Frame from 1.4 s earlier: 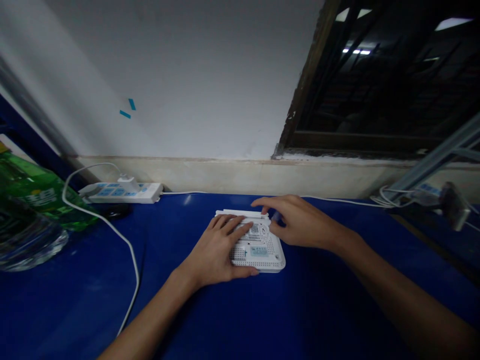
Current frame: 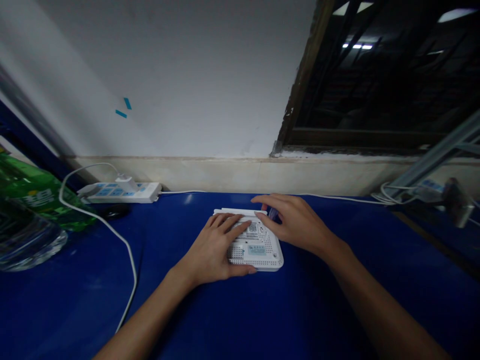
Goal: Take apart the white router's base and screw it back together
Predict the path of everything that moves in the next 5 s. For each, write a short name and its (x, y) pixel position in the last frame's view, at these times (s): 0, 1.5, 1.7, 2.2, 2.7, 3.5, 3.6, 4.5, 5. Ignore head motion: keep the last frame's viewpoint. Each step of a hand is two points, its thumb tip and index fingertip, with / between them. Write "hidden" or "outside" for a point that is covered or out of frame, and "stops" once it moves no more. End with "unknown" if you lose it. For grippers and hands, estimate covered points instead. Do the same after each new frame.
small screwdriver with translucent purple handle: (271, 215) (275, 211) (273, 211) (273, 209) (277, 212) (274, 213) (275, 212) (302, 199) (333, 200)
left hand: (255, 276)/(252, 223) (255, 275)/(253, 223) (256, 276)/(254, 223) (255, 277)/(253, 223) (255, 276)/(254, 223) (256, 271)/(253, 223) (256, 271)/(253, 223) (281, 235)/(275, 215) (288, 236)/(289, 237)
right hand: (263, 214)/(251, 202) (262, 213)/(254, 200) (270, 214)/(256, 194) (270, 215)/(267, 191) (273, 220)/(272, 190) (271, 220)/(269, 193) (272, 221)/(269, 192) (287, 208)/(307, 174) (321, 205)/(336, 177)

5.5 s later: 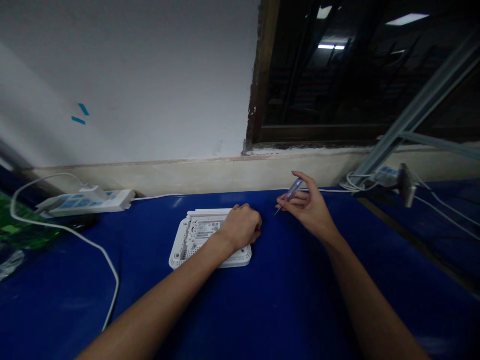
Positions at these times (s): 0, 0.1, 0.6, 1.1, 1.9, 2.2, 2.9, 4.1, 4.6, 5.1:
small screwdriver with translucent purple handle: (290, 194) (290, 194) (287, 196) (268, 201) (243, 222) (242, 223) hidden (244, 226) stops
left hand: (257, 233)/(257, 234) (257, 232)/(257, 234) (260, 234)/(260, 233) (217, 270)/(223, 222) (218, 260)/(217, 217) (219, 258)/(218, 216) (219, 262)/(218, 217) stops
right hand: (278, 202)/(293, 174) (278, 202)/(292, 173) (274, 204)/(288, 175) (258, 211)/(270, 180) (239, 233)/(237, 207) (230, 229)/(238, 228) (234, 223)/(215, 201) (237, 227)/(215, 207) (232, 226)/(221, 211) (236, 228)/(214, 207)

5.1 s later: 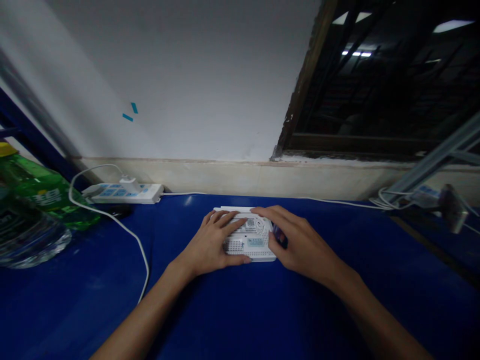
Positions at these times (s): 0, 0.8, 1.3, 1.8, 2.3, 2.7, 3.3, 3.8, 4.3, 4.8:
right hand: (272, 233)/(251, 210) (270, 233)/(255, 210) (270, 230)/(256, 213) (277, 234)/(258, 205) (276, 233)/(258, 206) (276, 231)/(258, 211) (272, 230)/(256, 215) (275, 236)/(256, 215) (270, 231)/(260, 224) (274, 235)/(255, 215)

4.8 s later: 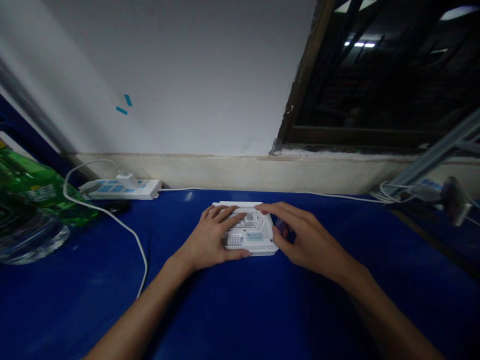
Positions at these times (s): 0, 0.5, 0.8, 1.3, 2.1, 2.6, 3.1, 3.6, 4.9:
small screwdriver with translucent purple handle: (280, 227) (280, 226) (279, 225) (278, 221) (292, 215) (282, 223) (293, 215) (315, 206) (311, 209)
tiny dark screw: hidden hidden hidden hidden hidden hidden (274, 239) (282, 232) (287, 237)
left hand: (249, 259)/(247, 214) (249, 259)/(247, 214) (249, 259)/(247, 214) (249, 258)/(247, 214) (249, 258)/(248, 214) (262, 257)/(261, 216) (265, 258)/(261, 217) (281, 232)/(281, 232) (258, 230)/(260, 212)
right hand: (274, 229)/(254, 209) (272, 230)/(257, 210) (273, 230)/(257, 207) (277, 230)/(272, 210) (284, 228)/(285, 200) (278, 234)/(273, 208) (285, 227)/(288, 198) (306, 215)/(313, 187) (303, 214)/(308, 189)

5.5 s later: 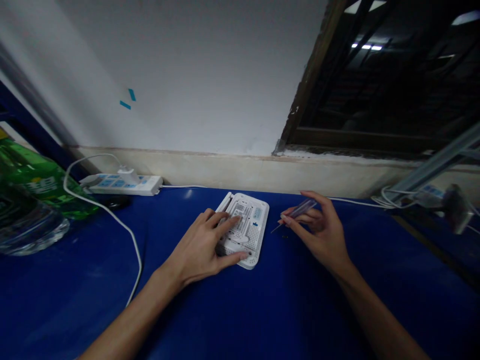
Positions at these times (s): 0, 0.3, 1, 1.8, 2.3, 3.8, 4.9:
small screwdriver with translucent purple handle: (295, 213) (279, 223) (279, 231) (279, 240) (279, 236) stops
right hand: (287, 219)/(300, 194) (270, 232)/(279, 199) (258, 227)/(267, 229) (273, 240)/(246, 212) (273, 236)/(253, 210) (269, 232)/(254, 214) (265, 230)/(255, 213)

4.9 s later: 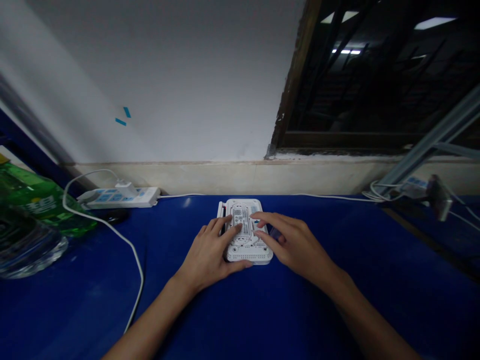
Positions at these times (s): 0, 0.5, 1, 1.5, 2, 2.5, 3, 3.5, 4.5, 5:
right hand: (260, 232)/(250, 217) (268, 234)/(251, 212) (268, 237)/(254, 210) (266, 234)/(252, 215) (270, 238)/(253, 212) (268, 237)/(254, 216) (265, 234)/(251, 218) (269, 234)/(252, 218) (265, 233)/(254, 219) (268, 236)/(253, 217)

